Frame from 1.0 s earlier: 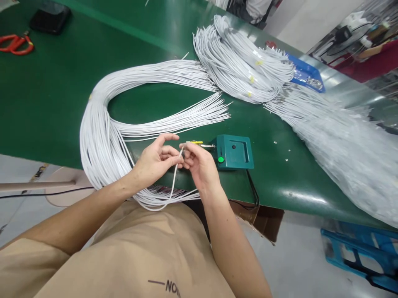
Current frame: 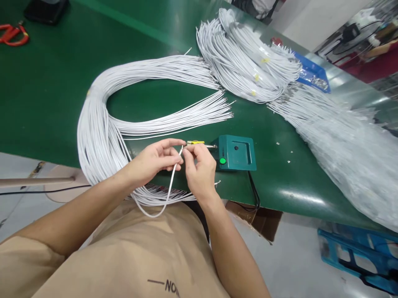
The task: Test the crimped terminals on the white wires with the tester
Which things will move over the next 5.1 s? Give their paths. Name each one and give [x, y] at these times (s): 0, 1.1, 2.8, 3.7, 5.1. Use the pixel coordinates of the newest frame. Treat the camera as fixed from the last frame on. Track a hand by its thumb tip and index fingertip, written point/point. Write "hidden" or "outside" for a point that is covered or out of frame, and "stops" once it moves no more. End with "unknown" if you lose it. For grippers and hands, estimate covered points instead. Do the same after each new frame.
bundle of white wires: [93, 123] [93, 123] [97, 138] [86, 149] hidden
left hand: [182, 158]/[185, 145] [186, 151]/[187, 141] [94, 195]/[106, 184] outside/[45, 186] unknown
right hand: [186, 150]/[182, 155] [206, 145]/[203, 140] [138, 210]/[149, 197] outside [169, 185]/[165, 177]

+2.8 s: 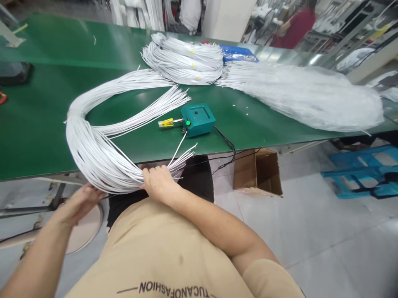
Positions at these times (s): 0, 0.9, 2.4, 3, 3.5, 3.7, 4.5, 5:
bundle of white wires: [87, 145] [79, 128] hidden [90, 100] [98, 107] [91, 96] [98, 102] [90, 101]
teal tester box with yellow clip: [198, 119] [198, 119] [198, 119] [198, 119] [195, 119] [204, 120] [208, 120] [208, 120]
left hand: [98, 185]/[106, 177] [40, 121]/[64, 108] unknown
right hand: [140, 186]/[146, 173] [105, 207]/[94, 197] [157, 155]/[152, 151] [163, 150]/[158, 148] [200, 132]/[190, 103] [207, 131]/[200, 103] [211, 131]/[206, 104] [212, 130]/[207, 104]

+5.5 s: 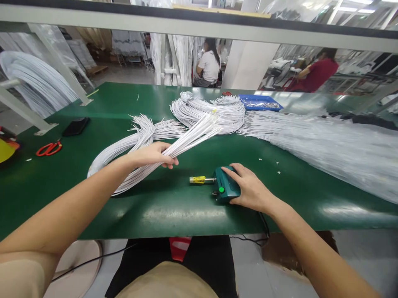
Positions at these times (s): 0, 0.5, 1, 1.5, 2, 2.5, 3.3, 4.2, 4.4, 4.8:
bundle of white wires: [121, 170] [115, 167] [109, 171] [103, 172] [99, 173] [102, 172] [101, 171] [105, 172] stops
teal tester box with yellow clip: [228, 185] [215, 175] [220, 174] stops
left hand: [175, 162]/[178, 162] [195, 188]/[192, 191] [184, 188]/[182, 189] [179, 193]/[176, 192] [179, 192]/[176, 190] [178, 189]/[175, 185] [177, 188]/[175, 182] [180, 182]/[179, 174] [180, 183]/[181, 174] [181, 185]/[181, 179]
right hand: [232, 199]/[222, 168] [214, 190]/[209, 165] [184, 178]/[184, 181] [177, 183]/[178, 186] [176, 181]/[178, 184] [182, 173]/[176, 178] [178, 179]/[177, 182] [193, 178]/[191, 176] [195, 178]/[191, 174] [196, 176]/[192, 176]

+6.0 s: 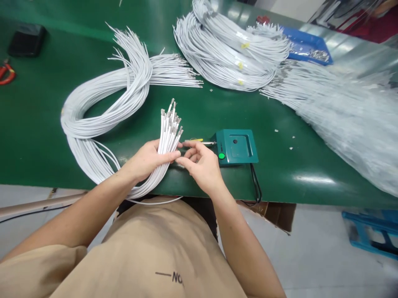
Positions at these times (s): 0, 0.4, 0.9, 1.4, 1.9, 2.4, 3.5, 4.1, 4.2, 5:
left hand: [181, 155]/[181, 146] [183, 156]/[182, 152] [182, 155]/[178, 152] [182, 158]/[179, 155] [182, 157]/[178, 155] [181, 158]/[178, 154] [185, 149]/[184, 138] [186, 149]/[185, 140] [186, 149]/[185, 139] [182, 157]/[181, 149]
right hand: [178, 158]/[181, 150] [185, 144]/[184, 144] [182, 144]/[181, 147] [187, 137]/[181, 146] [189, 144]/[183, 147] [185, 149]/[184, 151] [199, 142]/[198, 142] [202, 140]/[196, 138] [199, 140]/[194, 136] [179, 158]/[181, 162]

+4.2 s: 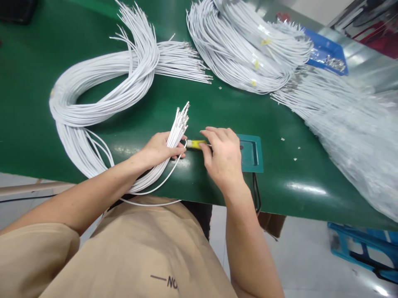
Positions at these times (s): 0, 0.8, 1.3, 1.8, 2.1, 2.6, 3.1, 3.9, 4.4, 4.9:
bundle of white wires: [68, 120] [63, 121] [60, 122] [58, 123] [59, 122] [58, 122] [64, 120] [67, 120] [70, 120] [65, 123]
left hand: [188, 150]/[187, 139] [183, 160]/[183, 150] [184, 159]/[180, 152] [183, 158]/[179, 153] [182, 160]/[179, 156] [184, 160]/[184, 143] [188, 153]/[187, 139] [188, 151]/[187, 139] [185, 155]/[185, 146] [184, 162]/[182, 151]
right hand: [204, 143]/[199, 137] [179, 161]/[181, 164] [183, 149]/[184, 153] [191, 145]/[187, 150] [190, 142]/[186, 151] [188, 151]/[184, 152] [200, 145]/[198, 139] [205, 142]/[200, 134] [163, 182]/[163, 187] [188, 145]/[190, 148]

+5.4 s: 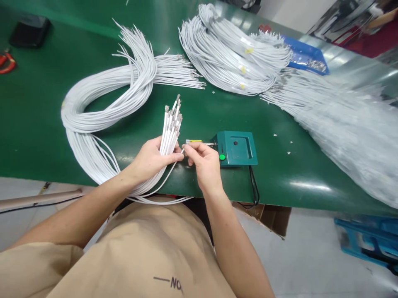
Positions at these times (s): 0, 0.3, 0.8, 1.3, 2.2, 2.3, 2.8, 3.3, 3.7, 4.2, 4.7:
left hand: [185, 156]/[179, 150] [184, 154]/[177, 149] [185, 155]/[178, 149] [186, 154]/[187, 141] [185, 147]/[184, 137] [185, 147]/[184, 137] [186, 147]/[185, 138] [187, 146]/[184, 136] [188, 146]/[185, 137] [186, 145]/[183, 135] [187, 148]/[184, 138]
right hand: [185, 145]/[185, 148] [188, 145]/[187, 150] [190, 141]/[184, 145] [187, 146]/[184, 150] [207, 143]/[201, 146] [208, 142]/[201, 146] [209, 142]/[201, 146] [186, 135]/[186, 140] [189, 139]/[187, 143] [204, 143]/[200, 143] [202, 140]/[199, 136]

